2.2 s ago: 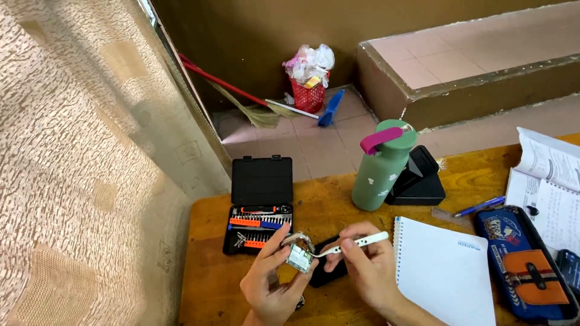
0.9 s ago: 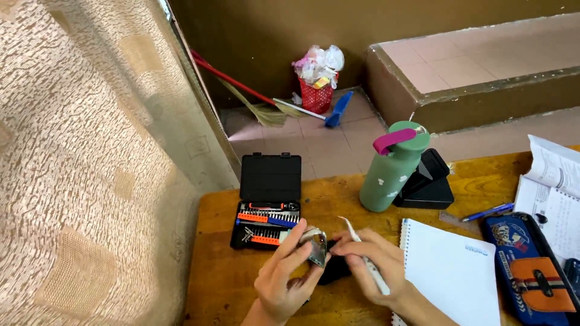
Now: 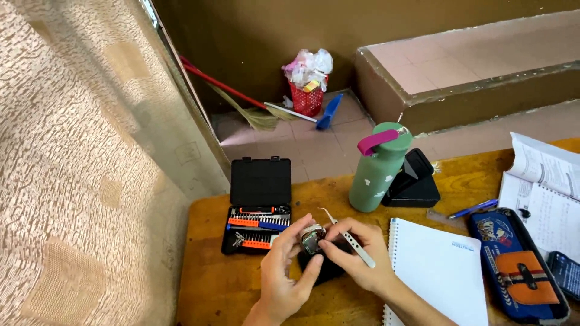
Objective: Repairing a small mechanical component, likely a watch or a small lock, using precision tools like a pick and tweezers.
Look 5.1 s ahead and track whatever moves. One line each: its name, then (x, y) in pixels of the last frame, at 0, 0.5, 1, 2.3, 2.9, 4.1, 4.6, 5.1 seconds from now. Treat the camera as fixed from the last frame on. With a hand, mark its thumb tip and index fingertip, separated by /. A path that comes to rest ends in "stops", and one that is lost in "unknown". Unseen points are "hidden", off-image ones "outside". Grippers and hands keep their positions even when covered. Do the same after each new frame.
silver smartwatch case with circuit board: (313, 239) (312, 238) (307, 233) (312, 234) (312, 234) (309, 238) (326, 278) (325, 295)
curved metal tweezers: (351, 241) (346, 237) (341, 248) (340, 244) (341, 243) (342, 235) (356, 272) (359, 286)
left hand: (320, 258)/(304, 225) (309, 245)/(291, 210) (309, 245)/(291, 218) (316, 247)/(309, 229) (316, 247)/(310, 228) (311, 246)/(303, 218) (325, 290)/(320, 276) (335, 305)/(323, 299)
right hand: (321, 245)/(328, 244) (320, 242)/(327, 240) (318, 243)/(318, 235) (321, 236)/(325, 233) (324, 236)/(325, 233) (317, 260)/(319, 230) (333, 291)/(328, 272) (331, 299)/(329, 288)

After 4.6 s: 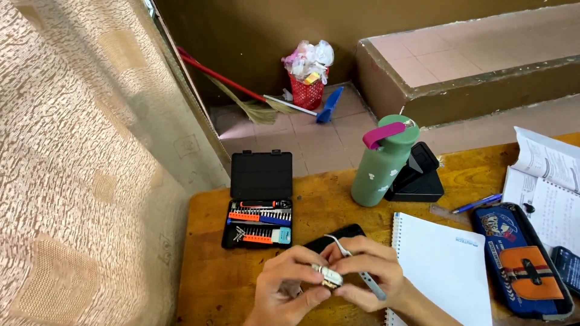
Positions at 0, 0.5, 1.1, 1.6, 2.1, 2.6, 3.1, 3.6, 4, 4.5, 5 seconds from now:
silver smartwatch case with circuit board: (328, 276) (327, 295) (328, 297) (330, 289) (332, 268) (331, 259) (330, 265) (328, 266) (324, 259) (320, 259) (314, 262)
curved metal tweezers: (359, 270) (362, 284) (363, 284) (361, 280) (359, 261) (356, 254) (352, 252) (350, 250) (349, 245) (347, 245) (344, 251)
left hand: (327, 288)/(322, 274) (338, 305)/(325, 299) (336, 306)/(325, 300) (336, 301)/(321, 288) (332, 276)/(326, 270) (323, 262)/(322, 259) (321, 260)/(319, 256) (319, 259)/(316, 255) (317, 257)/(313, 249) stops
right hand: (335, 289)/(330, 270) (333, 298)/(332, 286) (338, 299)/(334, 290) (337, 302)/(333, 284) (339, 277)/(334, 268) (333, 268)/(333, 265) (335, 265)/(333, 267) (333, 262)/(330, 264) (335, 256)/(327, 254) (338, 260)/(324, 256) (330, 270)/(321, 261)

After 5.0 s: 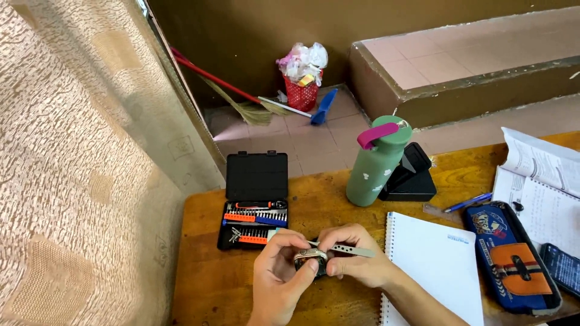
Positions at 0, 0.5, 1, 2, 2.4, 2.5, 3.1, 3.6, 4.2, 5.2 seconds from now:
silver smartwatch case with circuit board: (311, 260) (312, 258) (311, 260) (318, 253) (321, 255) (321, 255) (319, 255) (326, 244) (314, 249) (314, 242)
curved metal tweezers: (341, 248) (343, 251) (342, 254) (345, 252) (347, 254) (347, 254) (347, 255) (351, 244) (346, 247) (345, 237)
left hand: (316, 257)/(308, 246) (316, 259)/(312, 243) (317, 262)/(313, 245) (314, 260)/(307, 251) (318, 262)/(313, 249) (319, 262)/(313, 249) (320, 265)/(311, 254) (327, 261)/(309, 240) (314, 269)/(299, 242) (317, 257)/(302, 240)
right hand: (328, 267)/(318, 259) (326, 276)/(320, 261) (325, 279)/(321, 264) (324, 276)/(323, 261) (323, 278)/(324, 263) (321, 279)/(325, 265) (323, 279)/(325, 265) (332, 262)/(331, 249) (324, 260)/(321, 248) (323, 249)/(321, 230)

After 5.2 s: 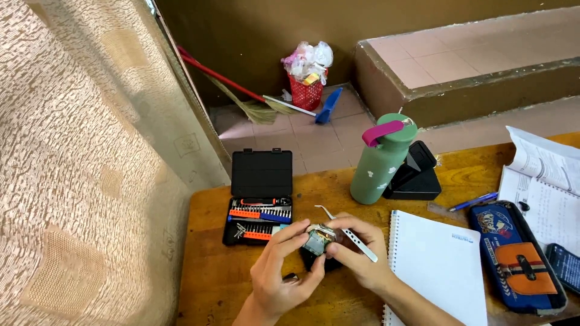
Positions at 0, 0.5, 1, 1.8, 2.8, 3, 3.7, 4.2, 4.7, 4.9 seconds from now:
silver smartwatch case with circuit board: (319, 239) (319, 237) (320, 235) (324, 240) (314, 235) (315, 234) (316, 230) (310, 223) (312, 222) (312, 219)
curved metal tweezers: (350, 235) (354, 234) (355, 234) (356, 233) (342, 225) (344, 223) (342, 220) (333, 219) (331, 219) (331, 213)
left hand: (322, 254)/(307, 236) (323, 251)/(310, 234) (332, 253)/(315, 235) (325, 256)/(316, 240) (300, 220)/(301, 225) (304, 221)/(306, 220) (304, 221)/(307, 217) (297, 215)/(299, 209) stops
right hand: (327, 246)/(326, 228) (331, 229)/(324, 226) (332, 228)/(326, 224) (333, 225)/(326, 227) (319, 218)/(316, 228) (320, 217)/(314, 224) (319, 214)/(316, 225) (317, 227)/(306, 210) (319, 231)/(308, 205) (319, 229)/(310, 203)

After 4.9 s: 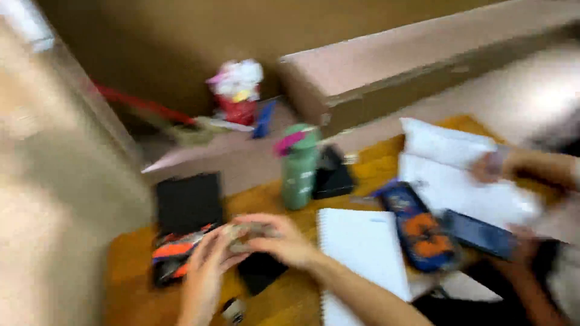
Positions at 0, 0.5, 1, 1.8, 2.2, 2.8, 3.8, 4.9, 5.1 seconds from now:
silver smartwatch case with circuit board: (241, 237) (250, 235) (246, 240) (229, 236) (230, 233) (228, 231) (224, 231) (229, 232) (238, 236)
curved metal tweezers: (256, 227) (267, 227) (264, 227) (260, 233) (266, 233) (269, 234) (266, 236) (273, 237) (282, 238)
right hand: (246, 245)/(235, 221) (260, 242)/(243, 220) (255, 241)/(241, 223) (239, 247)/(232, 219) (244, 237)/(239, 222) (245, 235)/(247, 234) (245, 238)/(246, 238) (254, 235)/(255, 237) (262, 236)/(262, 237)

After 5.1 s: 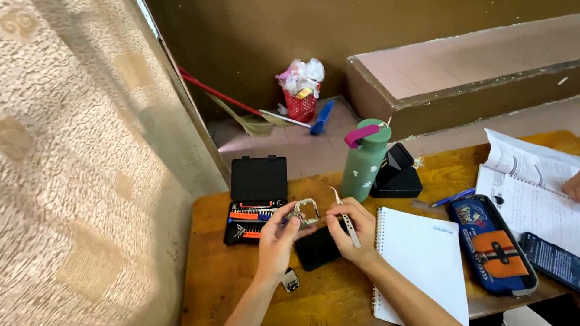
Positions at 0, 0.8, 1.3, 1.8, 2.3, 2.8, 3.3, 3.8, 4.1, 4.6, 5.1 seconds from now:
silver smartwatch case with circuit board: (304, 213) (313, 227) (322, 236) (319, 233) (308, 229) (274, 206) (281, 208) (302, 221) (309, 232) (313, 252) (301, 248)
curved metal tweezers: (347, 220) (340, 221) (341, 224) (344, 219) (363, 202) (348, 195) (354, 195) (353, 208) (353, 236) (363, 236) (355, 232)
left hand: (298, 219)/(300, 204) (318, 244)/(312, 231) (313, 242)/(317, 234) (319, 248)/(310, 216) (303, 236)/(303, 210) (266, 211)/(271, 195) (269, 211)/(280, 193) (299, 228)/(296, 207) (304, 248)/(295, 222) (304, 264)/(304, 233) (286, 236)/(311, 225)
right hand: (328, 215)/(328, 216) (327, 217)/(320, 217) (328, 217)/(325, 233) (326, 215)/(324, 225) (342, 203)/(331, 200) (336, 203)/(330, 201) (340, 192)/(335, 191) (336, 209)/(328, 207) (332, 234)/(335, 229) (341, 236)/(344, 229) (334, 233)/(335, 229)

